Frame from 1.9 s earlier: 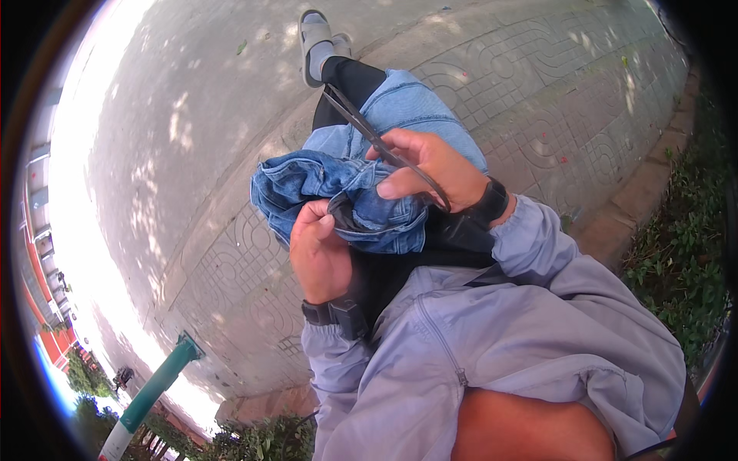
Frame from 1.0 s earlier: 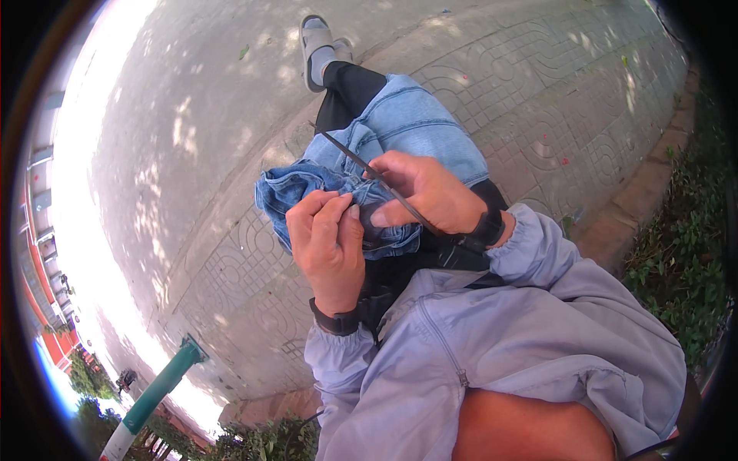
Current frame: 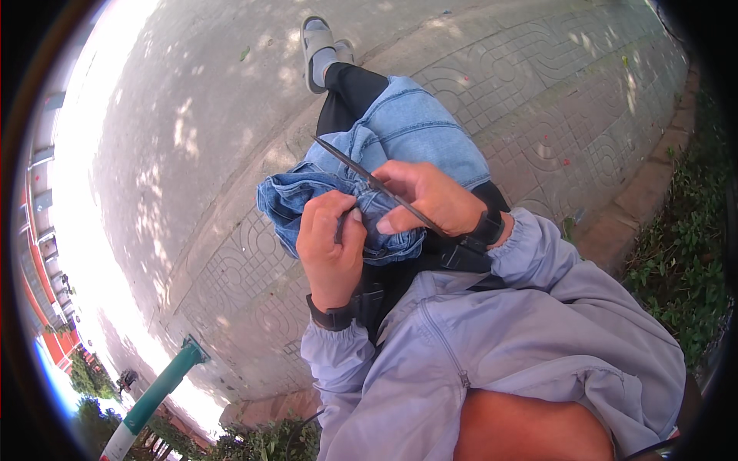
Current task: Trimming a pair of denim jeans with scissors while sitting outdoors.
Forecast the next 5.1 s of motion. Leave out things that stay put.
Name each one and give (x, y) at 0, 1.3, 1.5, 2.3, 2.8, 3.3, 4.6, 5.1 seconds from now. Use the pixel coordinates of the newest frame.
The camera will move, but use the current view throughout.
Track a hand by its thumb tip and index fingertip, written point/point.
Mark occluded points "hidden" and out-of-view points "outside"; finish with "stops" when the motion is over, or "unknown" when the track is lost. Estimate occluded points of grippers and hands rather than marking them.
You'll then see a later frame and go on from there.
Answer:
blue denim jeans: (369, 161) (374, 181) (389, 182) (415, 179) (419, 174) (419, 182) (419, 176) (407, 177)
dark metal scissors: (375, 183) (488, 129) (507, 149) (506, 167) (533, 142) (512, 147) (472, 112) (418, 166)
left hand: (353, 214)/(350, 203) (324, 235)/(313, 223) (285, 217)/(269, 209) (368, 216)/(351, 188) (335, 244)/(321, 240) (345, 243)/(339, 232) (365, 243)/(349, 233) (372, 261)/(366, 255)
right hand: (384, 228)/(365, 193) (486, 178)/(469, 132) (509, 191)/(490, 151) (495, 175)/(499, 149) (518, 168)/(524, 133) (511, 169)/(500, 144) (473, 151)/(455, 117) (440, 202)/(408, 173)

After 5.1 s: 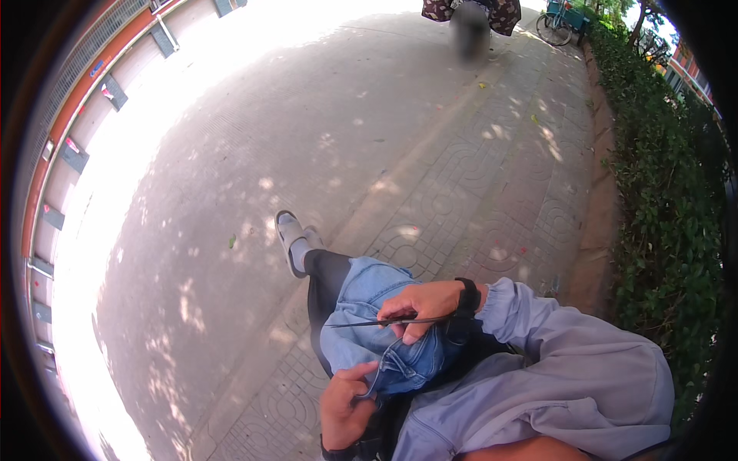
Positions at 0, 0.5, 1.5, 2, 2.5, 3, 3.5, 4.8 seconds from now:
blue denim jeans: (381, 332) (390, 329) (402, 316) (400, 316) (399, 318) (404, 316) (408, 313) (400, 317)
dark metal scissors: (386, 322) (406, 276) (451, 207) (450, 212) (449, 215) (450, 216) (454, 218) (445, 229)
left hand: (374, 397)/(366, 394) (350, 363)/(339, 365) (367, 387)/(356, 363) (372, 380)/(360, 367) (369, 380)/(363, 374) (340, 386)/(340, 381) (311, 421)/(314, 421) (356, 391)/(349, 389)
right hand: (410, 341)/(382, 328) (422, 308)/(397, 286) (444, 230)/(435, 216) (444, 233)/(435, 221) (444, 236)/(435, 224) (444, 237)/(436, 226) (447, 237)/(440, 227) (444, 258)/(434, 237)

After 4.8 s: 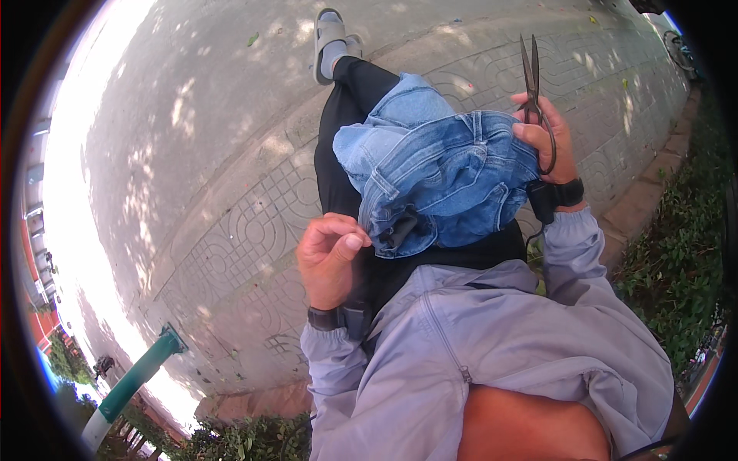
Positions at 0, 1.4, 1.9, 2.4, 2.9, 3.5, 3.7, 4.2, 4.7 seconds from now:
blue denim jeans: (435, 165) (429, 149) stops
dark metal scissors: (533, 100) (441, 216) (444, 209) (444, 211) (440, 217) (440, 215) (441, 214) (441, 211) (439, 207)
left hand: (356, 236)/(347, 230) (387, 228)/(380, 220) (396, 230)/(383, 222) (392, 229)/(379, 220) (380, 227)/(377, 219) (387, 227)/(380, 220) stops
right hand: (518, 128)/(514, 102) (461, 236)/(443, 210) (465, 233)/(447, 205) (466, 233)/(447, 206) (462, 242)/(437, 207) (462, 237)/(442, 209) (464, 237)/(441, 207) (464, 232)/(445, 207) (462, 231)/(442, 205)

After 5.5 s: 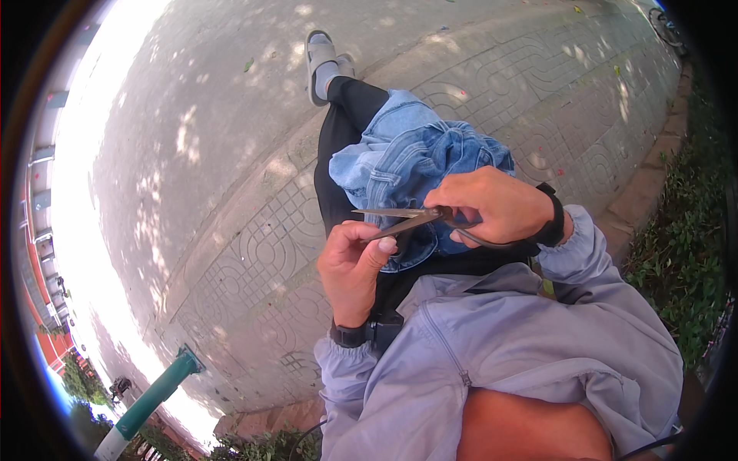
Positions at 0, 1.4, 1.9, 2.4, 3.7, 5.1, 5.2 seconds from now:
dark metal scissors: (434, 213) (411, 225) (410, 222) (410, 224) stops
left hand: (389, 238)/(376, 232) (363, 232)/(368, 221) stops
right hand: (457, 236)/(435, 211) (434, 230)/(409, 199) (435, 227)/(410, 196) stops

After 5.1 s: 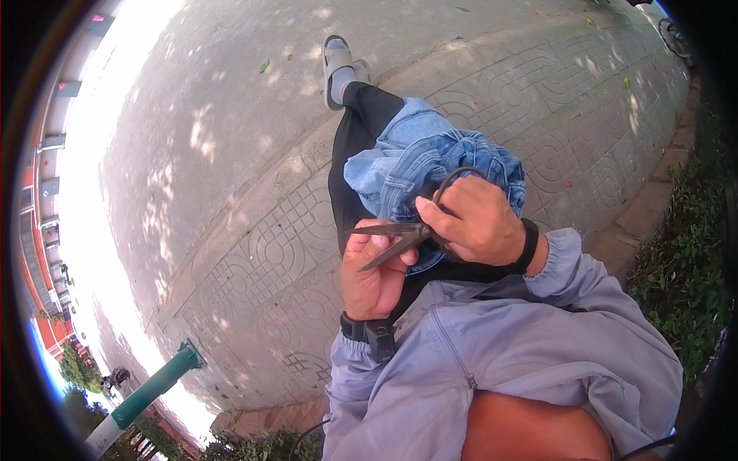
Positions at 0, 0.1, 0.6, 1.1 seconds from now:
left hand: (377, 234)/(383, 227) (376, 234)/(384, 230) (378, 231)/(386, 235) (384, 250)/(391, 249)
right hand: (447, 228)/(423, 203) (445, 229)/(422, 206) (446, 228)/(428, 201) (447, 243)/(426, 219)

